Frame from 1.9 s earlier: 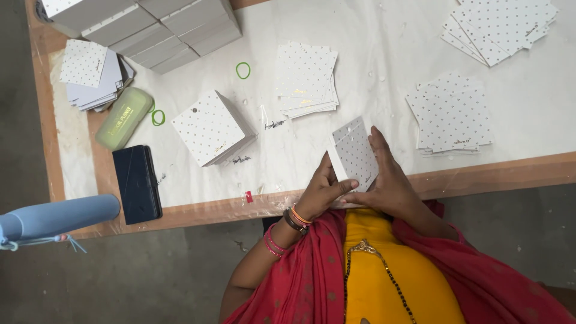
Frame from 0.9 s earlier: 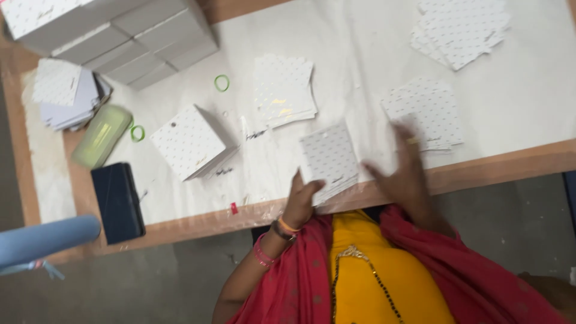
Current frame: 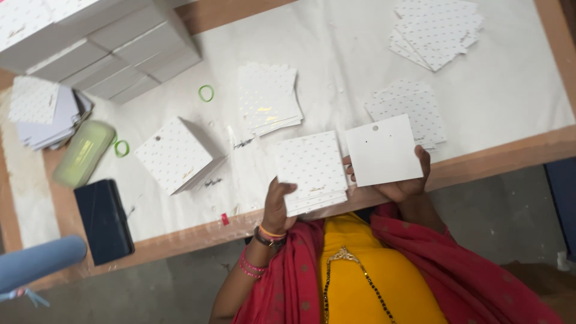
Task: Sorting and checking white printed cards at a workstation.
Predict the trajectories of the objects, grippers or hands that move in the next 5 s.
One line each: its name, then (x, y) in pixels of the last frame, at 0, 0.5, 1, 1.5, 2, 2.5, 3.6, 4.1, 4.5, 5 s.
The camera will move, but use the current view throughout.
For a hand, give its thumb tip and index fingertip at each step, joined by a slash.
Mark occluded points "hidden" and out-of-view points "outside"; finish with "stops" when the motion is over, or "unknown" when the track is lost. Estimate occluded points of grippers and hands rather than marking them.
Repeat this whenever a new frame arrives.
stack of white dotted cards: (311, 173) (326, 165) (329, 179) (304, 169) (324, 172) (321, 181) (327, 178) (321, 171) (312, 174) (321, 179)
white dotted card: (383, 150) (401, 115) (401, 115) (401, 115) hidden hidden hidden hidden hidden hidden
white dotted card: (311, 167) (331, 156) (337, 165) (411, 123) (406, 118) (406, 118) hidden hidden hidden hidden
white dotted card: hidden hidden hidden (303, 163) (328, 162) (340, 168) (406, 114) (406, 114) hidden hidden
white dotted card: hidden hidden hidden hidden hidden hidden (334, 165) (374, 156) (398, 117) (404, 120)
left hand: (294, 187)/(302, 169) (318, 184)/(320, 167) (344, 202)/(321, 148) (289, 184)/(298, 169) (323, 189)/(319, 161) (333, 200)/(316, 153) (341, 205)/(325, 155) (311, 189)/(313, 172) (302, 188)/(306, 172) (340, 212)/(317, 151)
right hand: (421, 148)/(373, 132) (337, 177)/(364, 129) (341, 186)/(351, 133) (400, 144)/(404, 115) (328, 188)/(345, 137) (350, 179)/(345, 142) (332, 189)/(344, 142) (398, 165)/(369, 146) (375, 147)/(408, 109) (326, 194)/(340, 142)

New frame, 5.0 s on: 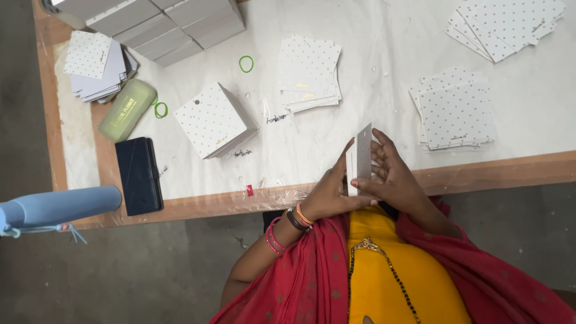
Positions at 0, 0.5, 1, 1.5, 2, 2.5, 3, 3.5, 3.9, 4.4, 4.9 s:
stack of white dotted cards: (354, 167) (350, 166) (337, 151) (342, 148) (357, 157) (351, 158) (349, 152) (346, 156) (341, 155) (339, 152) (348, 156)
white dotted card: (364, 155) (359, 158) (435, 132) (456, 104) (456, 104) (456, 104) (456, 104) (456, 104) (456, 104) hidden hidden
white dotted card: hidden hidden (343, 143) (349, 140) (371, 146) (372, 151) (382, 148) (370, 156) (419, 136) (450, 95) (456, 108)
left hand: (371, 202)/(354, 137) (373, 207)/(352, 135) (327, 169)/(335, 151) (332, 167)/(337, 152) (364, 180)/(361, 147) (373, 194)/(358, 136) (352, 173)/(350, 153) (362, 189)/(348, 142) (320, 175)/(329, 149) (320, 171)/(327, 148) (334, 174)/(338, 147)
right hand: (357, 182)/(378, 131) (367, 180)/(372, 133) (443, 158)/(433, 133) (479, 122)/(480, 102) (366, 174)/(389, 126) (378, 172)/(380, 132) (404, 164)/(385, 138) (373, 177)/(371, 145) (450, 152)/(425, 125) (414, 121)/(485, 86) (377, 158)/(428, 105)

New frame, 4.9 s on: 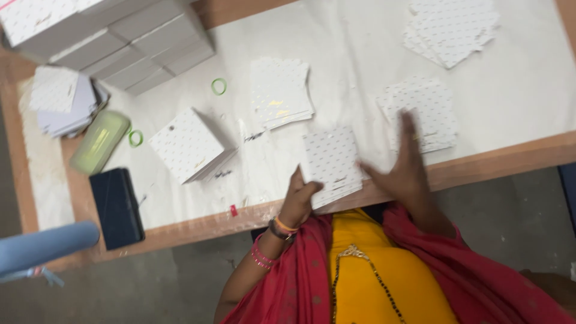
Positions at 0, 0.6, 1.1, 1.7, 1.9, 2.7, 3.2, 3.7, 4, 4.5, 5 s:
stack of white dotted cards: (331, 167) (330, 173) (324, 168) (328, 167) (337, 169) (334, 175) (335, 175) (316, 163) (321, 164) (325, 157) (314, 157)
white dotted card: (330, 160) (343, 165) (392, 151) (424, 114) (424, 114) (424, 114) (424, 114) (424, 114) (424, 114) hidden hidden
white dotted card: hidden hidden (324, 162) (327, 161) (346, 161) (348, 167) (351, 169) (373, 152) (387, 140) (454, 117) (426, 95)
left hand: (319, 185)/(321, 159) (353, 206)/(328, 146) (312, 188)/(318, 163) (319, 186)/(320, 162) (343, 192)/(336, 153) (355, 200)/(333, 146) (350, 198)/(334, 147) (307, 177)/(312, 164) (309, 181)/(315, 167) (311, 172)/(317, 159) (302, 171)/(307, 158)
right hand: (359, 166)/(400, 113) (347, 187)/(354, 136) (426, 159)/(385, 130) (369, 159)/(399, 118) (340, 188)/(357, 138) (352, 185)/(354, 139) (355, 188)/(354, 142) (406, 159)/(376, 144) (429, 153)/(402, 132) (462, 111)/(481, 93) (404, 108)/(425, 90)

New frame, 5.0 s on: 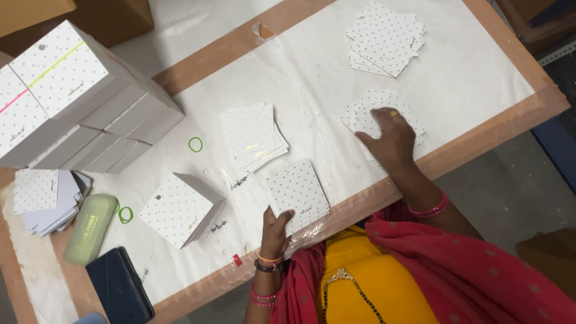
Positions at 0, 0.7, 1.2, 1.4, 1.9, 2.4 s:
stack of white dotted cards: (298, 194) (302, 196) (306, 200) (307, 199) (309, 189) (311, 187)
white dotted card: (376, 119) (376, 120) (377, 131) stops
loose pile of white dotted cards: (382, 124) (380, 126) (380, 138) (383, 134) (378, 137) (378, 137)
left hand: (290, 212)/(292, 198) (294, 213)/(296, 198) (298, 216)/(301, 199) (299, 216)/(302, 199) (317, 209)/(307, 186) (334, 209)/(315, 171)
right hand: (363, 132)/(375, 112) (353, 139)/(403, 91) (351, 139)/(379, 98) (352, 134)/(393, 100) (321, 209)/(320, 164) (321, 202)/(317, 165)

